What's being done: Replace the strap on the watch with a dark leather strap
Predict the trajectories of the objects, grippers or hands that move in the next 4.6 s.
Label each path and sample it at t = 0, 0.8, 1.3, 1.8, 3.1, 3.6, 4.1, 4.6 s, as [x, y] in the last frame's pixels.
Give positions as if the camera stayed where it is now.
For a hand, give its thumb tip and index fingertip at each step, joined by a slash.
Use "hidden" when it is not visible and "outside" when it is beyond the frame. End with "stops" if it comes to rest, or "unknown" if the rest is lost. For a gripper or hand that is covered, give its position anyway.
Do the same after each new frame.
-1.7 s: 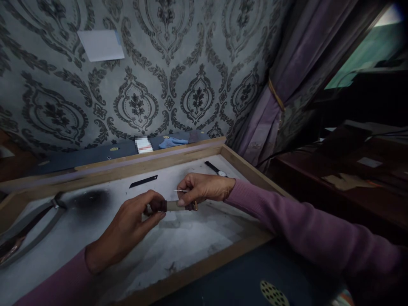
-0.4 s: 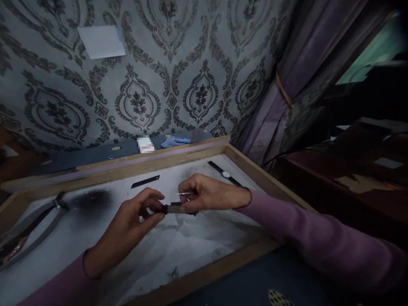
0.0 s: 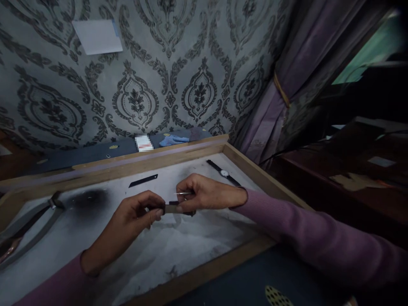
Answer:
short leather strap with buckle and tan lining: [175, 208] [158, 193] [153, 190] [150, 186] [174, 206] stops
long dark brown leather strap: hidden [188, 203] [182, 203] [169, 189] [168, 186] stops
thin metal spring bar tool: [184, 193] [192, 182] [186, 193] hidden hidden hidden hidden hidden
left hand: [164, 211]/[166, 211] [152, 196]/[149, 197] [151, 195]/[146, 194] [146, 190]/[142, 191] [149, 204]/[149, 204] [156, 214]/[151, 211] [154, 221]/[150, 216] [155, 218]/[160, 209]
right hand: [177, 212]/[185, 209] [188, 187]/[190, 191] [189, 204]/[186, 202] [173, 192]/[171, 188] [174, 205]/[180, 209] stops

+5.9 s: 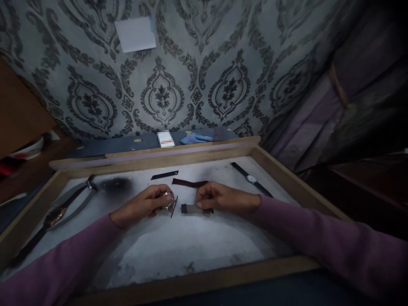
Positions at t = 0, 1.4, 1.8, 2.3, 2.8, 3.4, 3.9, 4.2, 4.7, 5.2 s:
round metal watch case: [168, 201] [174, 210] [169, 209] [170, 209] [171, 208] [170, 209] [170, 208] [170, 208] [170, 206] [170, 201]
short leather strap with buckle and tan lining: [196, 209] [191, 216] [194, 213] [196, 212] [195, 209] stops
left hand: [177, 195]/[171, 202] [182, 210]/[176, 217] [179, 215]/[182, 208] [178, 212]/[172, 211] [179, 208]/[173, 210] [179, 209]/[172, 210] [177, 209]/[173, 210] [177, 208]/[172, 210] [176, 206]/[174, 206] [174, 194]/[175, 201]
right hand: [194, 208]/[201, 210] [183, 216]/[186, 216] [186, 214]/[186, 213] [187, 213]/[182, 211] [185, 210]/[182, 209] stops

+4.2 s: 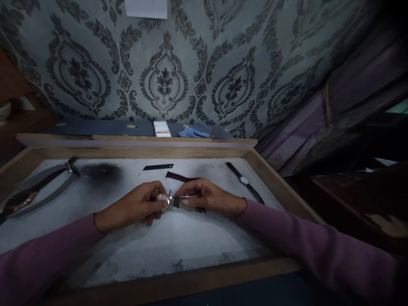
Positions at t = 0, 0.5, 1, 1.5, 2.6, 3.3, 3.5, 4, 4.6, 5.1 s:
round metal watch case: [163, 202] [163, 199] [163, 195] stops
thin metal spring bar tool: [187, 197] [188, 197] [187, 197] [190, 194] stops
left hand: [170, 202]/[164, 204] [170, 200]/[167, 200] [169, 188]/[169, 195] [174, 190]/[168, 195] [173, 200]/[166, 201] [169, 201]/[160, 201] stops
right hand: [180, 204]/[175, 202] [180, 205]/[174, 202] [181, 204]/[174, 201] [183, 200]/[175, 196] [184, 195]/[177, 193] stops

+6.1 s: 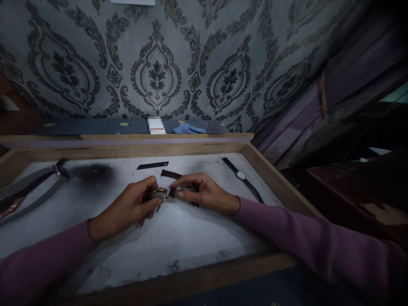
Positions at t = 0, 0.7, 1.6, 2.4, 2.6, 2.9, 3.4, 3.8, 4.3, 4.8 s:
left hand: [164, 200]/[155, 200] [163, 201]/[154, 200] [164, 200]/[155, 200] [166, 199]/[156, 200] [167, 199]/[156, 200] [166, 199]/[155, 200] [168, 196]/[166, 196] [169, 196]/[164, 198] [171, 200]/[164, 198] [173, 196]/[163, 198]
right hand: [176, 195]/[169, 190] [176, 196]/[169, 191] [176, 197]/[167, 191] [176, 197]/[166, 192] [175, 197]/[166, 192] [175, 198]/[166, 191] [175, 197]/[173, 196] [172, 199]/[172, 197] stops

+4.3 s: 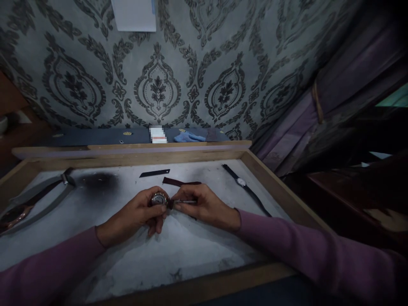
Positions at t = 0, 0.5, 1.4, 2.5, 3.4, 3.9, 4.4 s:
thin metal spring bar tool: [186, 201] [186, 201] [185, 202] [182, 188] [176, 200] stops
right hand: [172, 208]/[173, 206] [174, 206]/[175, 206] [172, 207]/[174, 206] [180, 193]/[176, 188] [179, 199]/[183, 205] [179, 202]/[178, 206] [179, 201]/[179, 207]

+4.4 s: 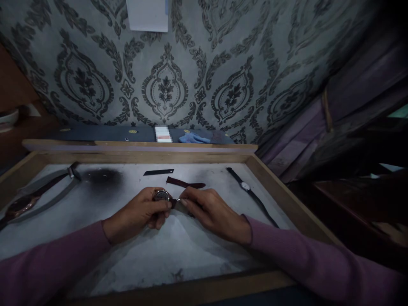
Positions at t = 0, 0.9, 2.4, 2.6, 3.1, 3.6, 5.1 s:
right hand: [183, 200]/[183, 207] [182, 202]/[181, 208] [184, 204]/[176, 209] [183, 205]/[174, 207] [183, 206]/[172, 208] [185, 206]/[175, 211] [180, 205]/[180, 210]

